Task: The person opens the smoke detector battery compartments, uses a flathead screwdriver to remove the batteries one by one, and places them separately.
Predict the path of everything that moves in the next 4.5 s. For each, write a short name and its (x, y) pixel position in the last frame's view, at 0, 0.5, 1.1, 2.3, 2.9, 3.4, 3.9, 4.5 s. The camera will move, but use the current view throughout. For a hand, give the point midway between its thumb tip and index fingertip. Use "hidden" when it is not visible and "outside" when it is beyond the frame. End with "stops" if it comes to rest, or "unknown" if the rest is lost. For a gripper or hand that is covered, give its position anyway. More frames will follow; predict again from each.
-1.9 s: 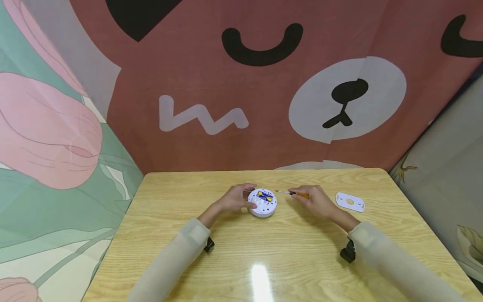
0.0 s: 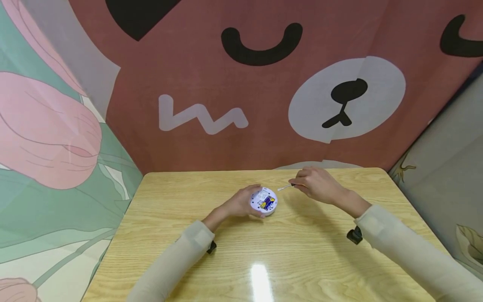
yellow-handled flathead screwdriver: (293, 185) (290, 187) (284, 195) hidden (288, 199) (290, 202) stops
right hand: (295, 185) (291, 187) (288, 195) (290, 197) (288, 200) (290, 203) stops

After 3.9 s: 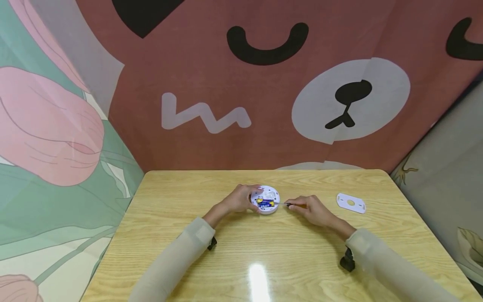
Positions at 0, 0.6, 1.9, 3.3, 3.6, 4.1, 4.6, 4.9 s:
yellow-handled flathead screwdriver: (291, 204) (292, 203) (298, 189) (294, 173) (292, 174) stops
right hand: (289, 206) (290, 206) (298, 189) (297, 174) stops

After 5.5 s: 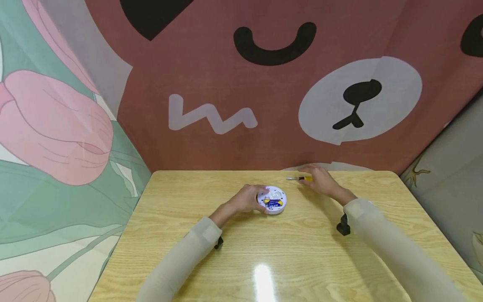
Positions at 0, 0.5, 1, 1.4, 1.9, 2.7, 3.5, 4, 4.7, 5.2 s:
right hand: (301, 176) (299, 178) (294, 187) (290, 194) (283, 200) (275, 205) stops

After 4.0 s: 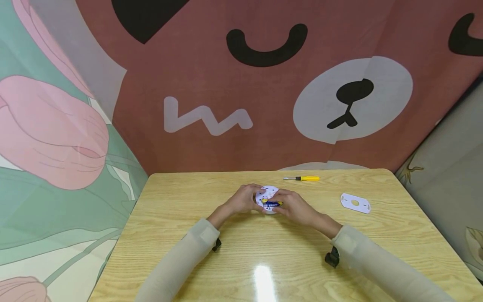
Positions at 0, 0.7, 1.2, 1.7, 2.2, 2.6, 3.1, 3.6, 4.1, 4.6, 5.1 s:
blue and yellow battery: (274, 204) (276, 204) (277, 204) (279, 203) (283, 201) (290, 198) (299, 192) (306, 187) (312, 184) (318, 182) (321, 184)
right hand: (272, 206) (272, 207) (273, 208) (275, 206) (280, 204) (287, 200) (297, 193) (304, 189) (308, 187) (315, 185) (318, 187)

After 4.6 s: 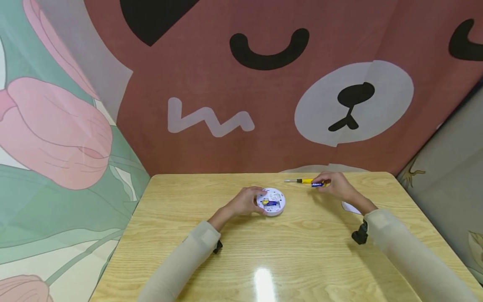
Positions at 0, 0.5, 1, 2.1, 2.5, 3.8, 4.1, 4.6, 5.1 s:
right hand: (316, 187) (320, 189) (319, 192) (320, 191) (317, 188) (297, 190) (293, 193) (285, 196) (278, 199)

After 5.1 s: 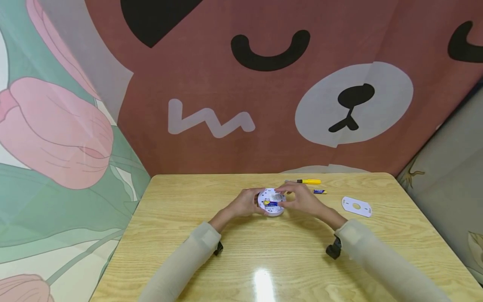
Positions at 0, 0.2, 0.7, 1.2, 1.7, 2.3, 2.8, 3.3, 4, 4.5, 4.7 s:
blue and yellow battery: (272, 203) (272, 203) (272, 203) (272, 202) (272, 202) (273, 201) (273, 200) (276, 199) (287, 198) (298, 197) (302, 197)
right hand: (278, 199) (276, 199) (272, 202) (268, 204) (267, 205) (268, 204) (268, 203) (273, 201) (283, 199) (295, 198) (300, 198)

